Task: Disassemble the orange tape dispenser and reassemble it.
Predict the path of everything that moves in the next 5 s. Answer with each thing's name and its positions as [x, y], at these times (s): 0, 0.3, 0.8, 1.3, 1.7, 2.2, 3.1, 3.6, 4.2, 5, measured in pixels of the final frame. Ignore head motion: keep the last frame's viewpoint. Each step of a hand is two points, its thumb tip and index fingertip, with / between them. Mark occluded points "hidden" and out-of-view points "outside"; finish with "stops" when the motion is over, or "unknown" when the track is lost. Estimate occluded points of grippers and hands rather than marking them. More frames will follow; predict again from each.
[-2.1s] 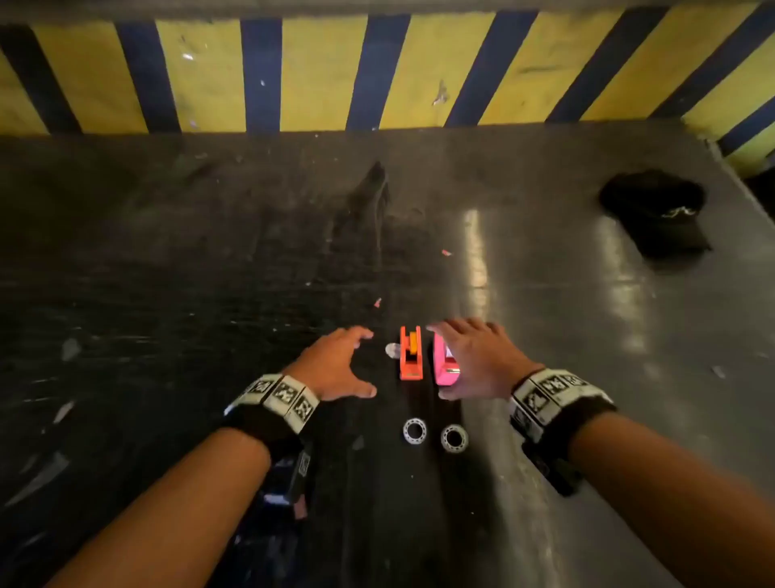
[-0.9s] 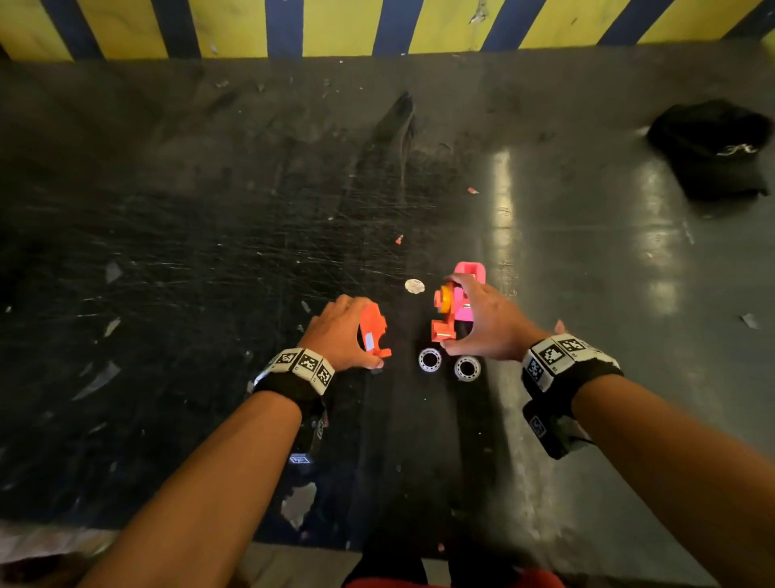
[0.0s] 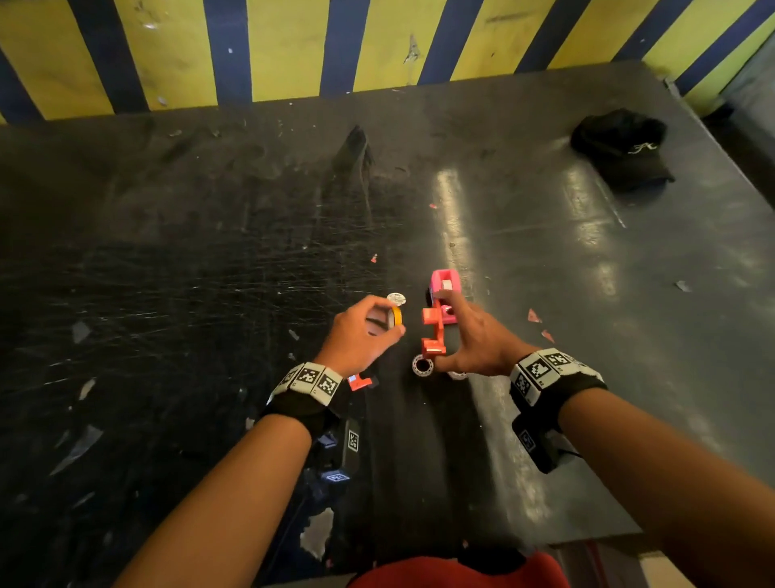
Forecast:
orange tape dispenser body: [437, 330] [457, 334] [464, 343] [447, 331] [429, 332] [419, 327] [422, 339] [422, 343] [418, 348] [413, 340]
orange dispenser side cover: [360, 382] [360, 382] [360, 382] [360, 382] [360, 382] [360, 382] [389, 329] [388, 339] [381, 347] [384, 347]
yellow tape roll: [395, 318] [398, 383] stops
clear tape roll: [423, 365] [423, 365] [423, 357] [427, 318] [409, 315] [412, 309] [415, 321] [415, 325] [410, 329] [407, 324]
left hand: [403, 334]/[396, 312] [405, 396]/[396, 370] [437, 359]/[417, 351] [426, 332]/[423, 307] [409, 329]/[407, 305] [381, 313]/[372, 284] [396, 361]/[395, 306] [395, 369]/[396, 310] [391, 373]/[396, 317] [395, 367]/[403, 309]
right hand: [431, 363]/[435, 298] [451, 362]/[455, 298] [459, 370]/[461, 307] [441, 360]/[441, 296] [424, 362]/[421, 298] [415, 355]/[418, 301] [418, 363]/[416, 313] [417, 368]/[417, 318] [413, 375]/[413, 320] [406, 371]/[410, 316]

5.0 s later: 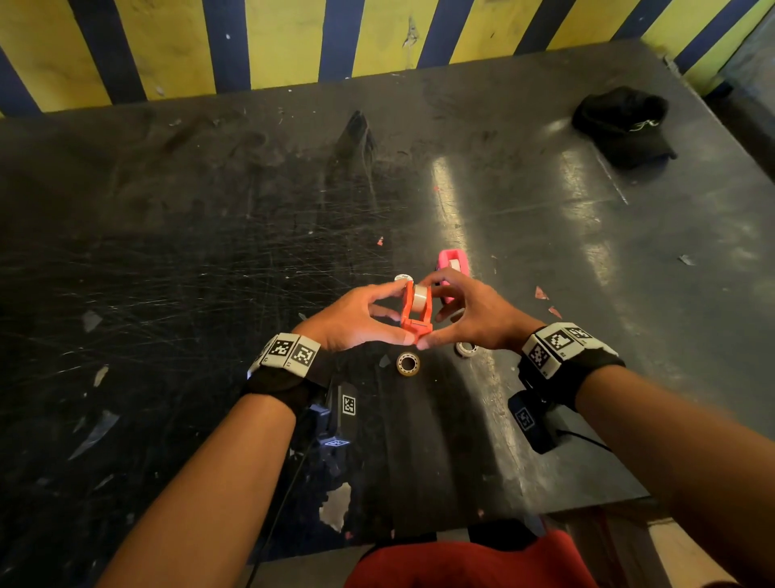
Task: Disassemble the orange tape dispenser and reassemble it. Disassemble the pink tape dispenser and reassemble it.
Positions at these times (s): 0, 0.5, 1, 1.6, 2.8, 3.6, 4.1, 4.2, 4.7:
orange tape dispenser body: [426, 314] [426, 321] [432, 321] [440, 317] [450, 322] [442, 274] [438, 262] [437, 262] [455, 253]
orange dispenser side cover: [407, 308] [406, 318] [410, 323] [417, 322] [426, 317] [416, 277] stops
clear tape roll: [419, 298] [415, 300] [420, 305] [428, 303] [434, 304] [422, 271] [421, 272] [420, 273] hidden
left hand: [410, 340]/[415, 285] [421, 305]/[425, 285] [424, 299]/[422, 294] [429, 330]/[429, 325] [442, 332]/[436, 291] [431, 314]/[417, 245] [424, 305]/[413, 251] [425, 306]/[413, 252] [456, 280]/[450, 253]
right hand: [420, 344]/[422, 291] [419, 351]/[425, 288] [424, 355]/[429, 288] [427, 346]/[433, 288] [443, 354]/[438, 290] [466, 320]/[454, 247] [462, 310]/[450, 246] [460, 308]/[451, 248] [462, 306]/[458, 241]

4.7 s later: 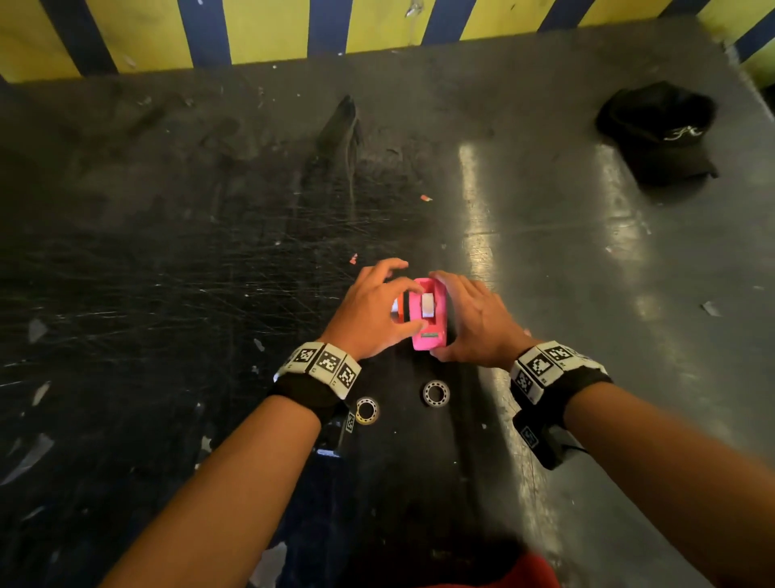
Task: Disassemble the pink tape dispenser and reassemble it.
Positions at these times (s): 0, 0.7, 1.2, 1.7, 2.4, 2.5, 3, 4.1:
clear tape roll: [436, 393] [436, 393] [436, 393] [436, 393] [436, 393] [435, 392] [438, 352] [417, 330]
white tape roll: [427, 304] [398, 302] [399, 303] [405, 315] [408, 396] stops
small clear plastic spindle: hidden [388, 303] [391, 305] [413, 315] [452, 348] [456, 351] [465, 356] hidden
left hand: [421, 329]/[419, 294] [397, 323]/[398, 289] [397, 322]/[399, 292] [402, 335]/[404, 303] [418, 411]/[415, 369] [436, 411]/[431, 367] [443, 369]/[440, 344] [420, 343]/[423, 318]
right hand: [428, 357]/[432, 277] [443, 342]/[440, 268] [428, 308]/[421, 288] [412, 324]/[412, 319] [458, 351]/[463, 351] [463, 354]/[466, 355] [470, 358]/[473, 361] [454, 353]/[452, 305]

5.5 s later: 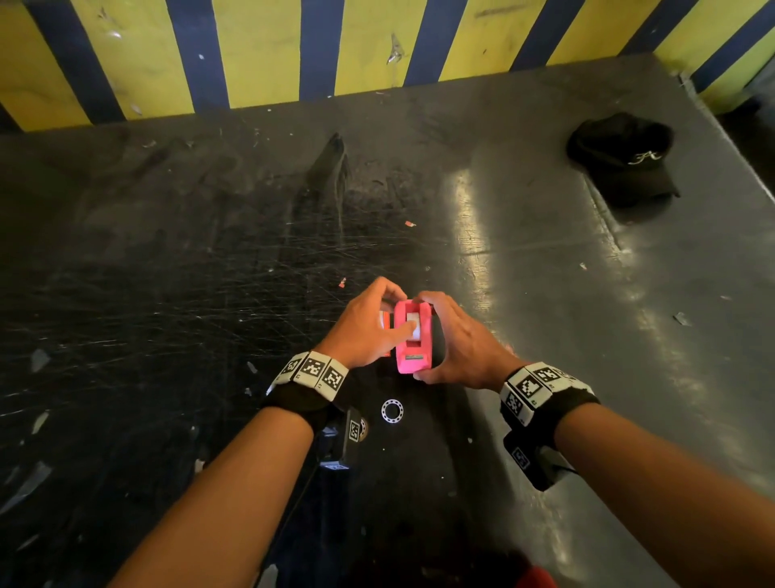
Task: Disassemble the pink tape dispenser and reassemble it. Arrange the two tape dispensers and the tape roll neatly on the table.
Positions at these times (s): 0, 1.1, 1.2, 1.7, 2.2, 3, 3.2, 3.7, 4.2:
pink tape dispenser: [413, 337] [412, 351] [413, 353] [413, 350] [417, 337] [412, 327] [414, 320] stops
yellow tape roll: [361, 428] [361, 428] [361, 428] [361, 428] [361, 428] [354, 423] [352, 420] [318, 373] [308, 333]
white tape roll: [392, 411] [392, 411] [392, 411] [392, 411] [392, 411] [392, 411] [392, 411] [362, 363] [340, 334]
left hand: [415, 327]/[405, 300] [411, 353]/[413, 345] [410, 358]/[413, 350] [411, 377]/[415, 361] [382, 360]/[397, 362] [355, 443]/[360, 409] [356, 441]/[359, 411] [322, 392]/[326, 363] [318, 341]/[309, 322]
right hand: [414, 377]/[414, 303] [411, 391]/[414, 327] [411, 392]/[415, 328] [409, 388]/[416, 325] [420, 380]/[419, 310] [413, 375]/[420, 296] [399, 394]/[400, 359] [374, 379]/[357, 360] [342, 340]/[337, 318]

